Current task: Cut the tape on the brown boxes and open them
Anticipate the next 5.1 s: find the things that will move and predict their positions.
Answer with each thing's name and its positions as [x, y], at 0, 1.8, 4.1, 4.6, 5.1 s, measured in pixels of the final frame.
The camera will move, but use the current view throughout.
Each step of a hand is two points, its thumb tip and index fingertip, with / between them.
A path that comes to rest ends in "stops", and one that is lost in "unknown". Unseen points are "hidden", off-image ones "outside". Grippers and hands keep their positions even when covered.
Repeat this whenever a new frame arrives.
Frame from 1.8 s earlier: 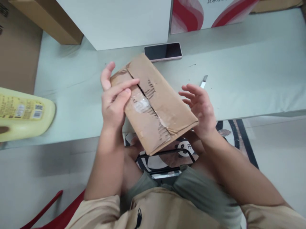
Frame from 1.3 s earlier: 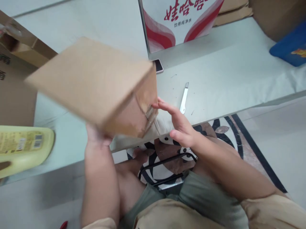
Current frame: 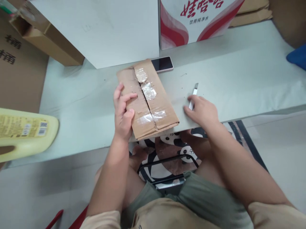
brown cardboard box: [147, 100] [156, 95] [151, 92] [145, 111] [133, 96]
left hand: [134, 112]/[136, 98] [162, 132]/[152, 111] [119, 108]/[119, 112] unknown

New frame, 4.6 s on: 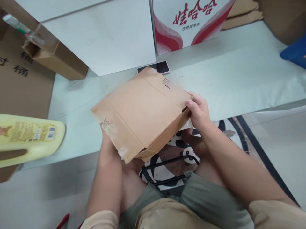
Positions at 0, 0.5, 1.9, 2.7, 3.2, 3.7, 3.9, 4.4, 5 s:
brown cardboard box: [143, 113] [134, 99] [242, 6] stops
brown cardboard box: [56, 56] [56, 56] [56, 56] [56, 56] [65, 60] [98, 112] [106, 119] [130, 113] [112, 85]
right hand: [183, 99]/[181, 103] [183, 92]/[183, 90] [225, 48]/[226, 49] [74, 89]/[57, 76] [68, 73]/[59, 57] [101, 108]/[93, 91] [136, 117]/[130, 104] [160, 118]/[149, 108] [149, 129]/[138, 103]

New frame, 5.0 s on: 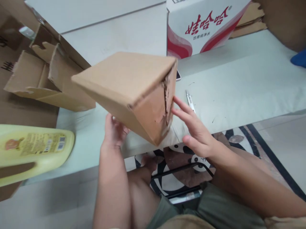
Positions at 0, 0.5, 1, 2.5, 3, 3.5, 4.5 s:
brown cardboard box: [131, 92] [158, 109] [146, 106] hidden [179, 115] [181, 114] [187, 114]
white utility knife: [190, 102] [190, 102] [190, 102] [213, 88] [235, 107] [276, 143] [275, 146]
left hand: [110, 107]/[125, 109] [141, 118]/[139, 128] unknown
right hand: [180, 139]/[165, 112] [203, 131]/[176, 120] [171, 134]/[164, 117] [219, 91]/[205, 92] unknown

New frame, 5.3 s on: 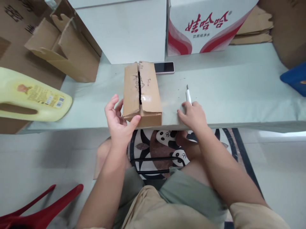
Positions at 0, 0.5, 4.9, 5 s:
brown cardboard box: [142, 94] [135, 91] [155, 117] [155, 114]
white utility knife: [189, 97] [184, 92] hidden hidden
left hand: [140, 119]/[117, 100] [118, 99]/[109, 94] [127, 98]/[131, 101] [130, 99]/[133, 101]
right hand: [179, 109]/[182, 105] [174, 111]/[174, 108] [174, 96]/[176, 98] [175, 94]/[177, 96]

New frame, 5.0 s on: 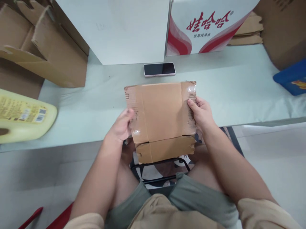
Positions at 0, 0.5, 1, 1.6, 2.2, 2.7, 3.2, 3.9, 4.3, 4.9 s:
brown cardboard box: [162, 121] [147, 92] [255, 65] [245, 30] [245, 30] [245, 30] [245, 30] [245, 30] [245, 30] hidden
brown cardboard box: [48, 50] [48, 50] [48, 50] [48, 50] [48, 50] [60, 56] [144, 114] [153, 116] [156, 116] [142, 73]
left hand: [135, 107]/[137, 108] [114, 98]/[116, 96] [111, 94]/[120, 91] [115, 90]/[127, 93] [104, 102]/[103, 103] [75, 106]/[75, 108] [38, 109]/[55, 97] [112, 92]/[110, 85] [116, 95]/[121, 93] [112, 93]/[126, 99]
right hand: [186, 100]/[185, 101] [184, 107]/[184, 111] [242, 108]/[245, 115] [247, 58]/[251, 53] [148, 84]/[145, 78] [63, 76]/[52, 60] [144, 119]/[154, 97] [180, 122]/[172, 114] [179, 122]/[177, 105] [166, 129]/[158, 107]

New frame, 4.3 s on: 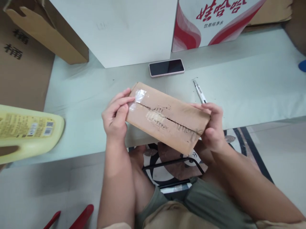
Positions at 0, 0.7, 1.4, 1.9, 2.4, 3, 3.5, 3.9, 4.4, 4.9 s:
brown cardboard box: [167, 118] [149, 73] [154, 97] [152, 98] [151, 98] [151, 98] [158, 94] [158, 93] [160, 93] [155, 86]
white utility knife: [200, 93] [200, 93] [200, 93] [200, 93] [200, 95] [199, 96] [204, 109] [212, 128] [216, 136] [237, 98]
left hand: [127, 103]/[133, 99] [121, 99]/[135, 104] [132, 109]/[125, 89] [140, 109]/[134, 94] [138, 108]/[133, 94] [137, 109]/[135, 93] [151, 142]/[151, 111] [164, 137]/[156, 116] [165, 135]/[158, 116] [152, 126]/[146, 107]
right hand: [205, 131]/[199, 109] [189, 138]/[177, 113] [184, 152]/[172, 140] [193, 139]/[187, 138] [193, 114]/[193, 107] [205, 109]/[199, 102] unknown

